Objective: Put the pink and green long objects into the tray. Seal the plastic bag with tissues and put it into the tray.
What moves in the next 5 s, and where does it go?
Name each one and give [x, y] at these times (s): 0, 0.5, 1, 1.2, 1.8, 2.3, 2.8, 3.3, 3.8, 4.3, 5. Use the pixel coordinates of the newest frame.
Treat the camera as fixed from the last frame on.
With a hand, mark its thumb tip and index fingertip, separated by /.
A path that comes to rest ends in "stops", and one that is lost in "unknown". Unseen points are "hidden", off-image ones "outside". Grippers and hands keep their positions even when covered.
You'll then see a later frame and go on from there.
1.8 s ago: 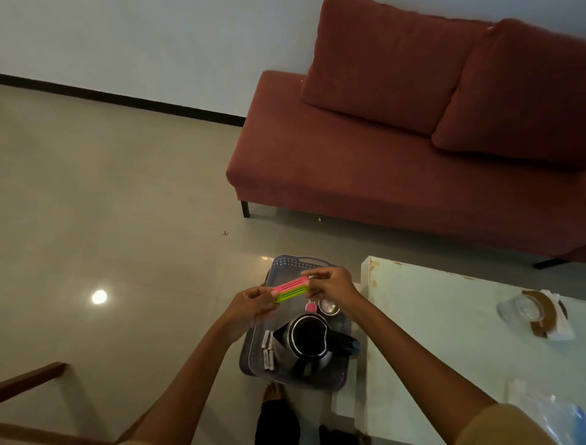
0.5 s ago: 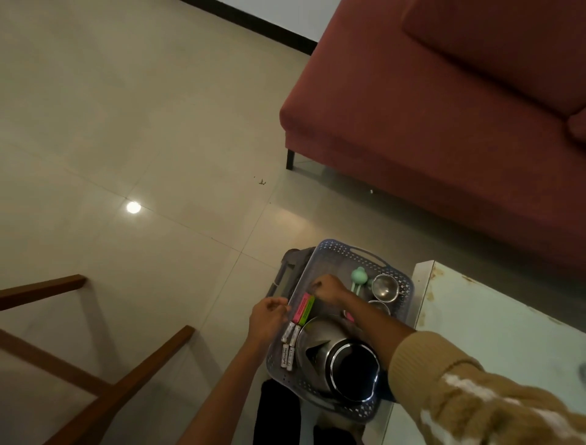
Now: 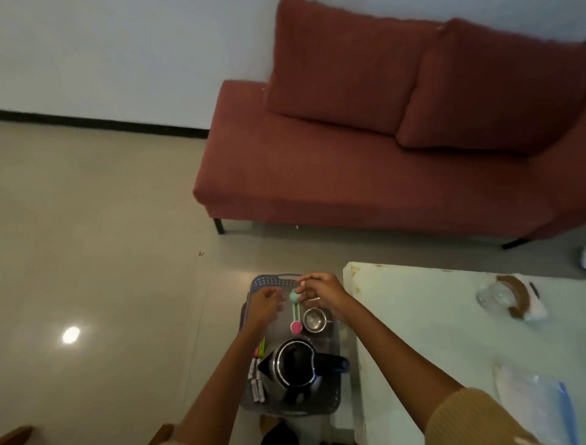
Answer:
clear zip bag with tissues: [536, 405] [536, 405] [536, 405] [536, 405] [536, 405] [536, 405] [579, 397] outside outside outside outside
left hand: [279, 296]/[285, 295] [404, 336]/[413, 335] [533, 415]/[545, 417] [550, 420]/[554, 417] [569, 394]/[582, 395] [569, 399]/outside outside outside outside outside outside
right hand: [303, 285]/[297, 284] [423, 340]/[417, 342] [549, 422]/[544, 424] [559, 436]/[552, 437] outside [571, 422]/[573, 416] outside outside outside outside outside

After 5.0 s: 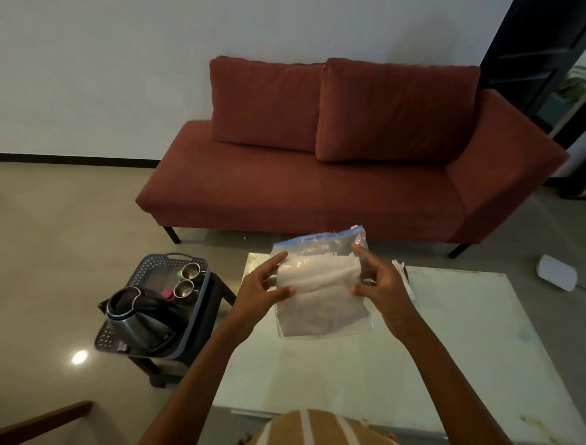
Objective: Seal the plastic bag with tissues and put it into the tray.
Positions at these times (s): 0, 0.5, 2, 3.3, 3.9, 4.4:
clear zip bag with tissues: [321, 287] [325, 290] [277, 271] [201, 274] [157, 268] [159, 277]
left hand: [297, 290]/[289, 252] [294, 294]/[293, 285] [257, 292]/[255, 275] [186, 271]/[190, 263] [146, 261]/[152, 259] [143, 274]/[145, 273]
right hand: [348, 286]/[352, 242] [353, 278]/[353, 266] [317, 277]/[305, 268] [205, 269]/[207, 262] [157, 252]/[162, 247] [193, 282]/[192, 280]

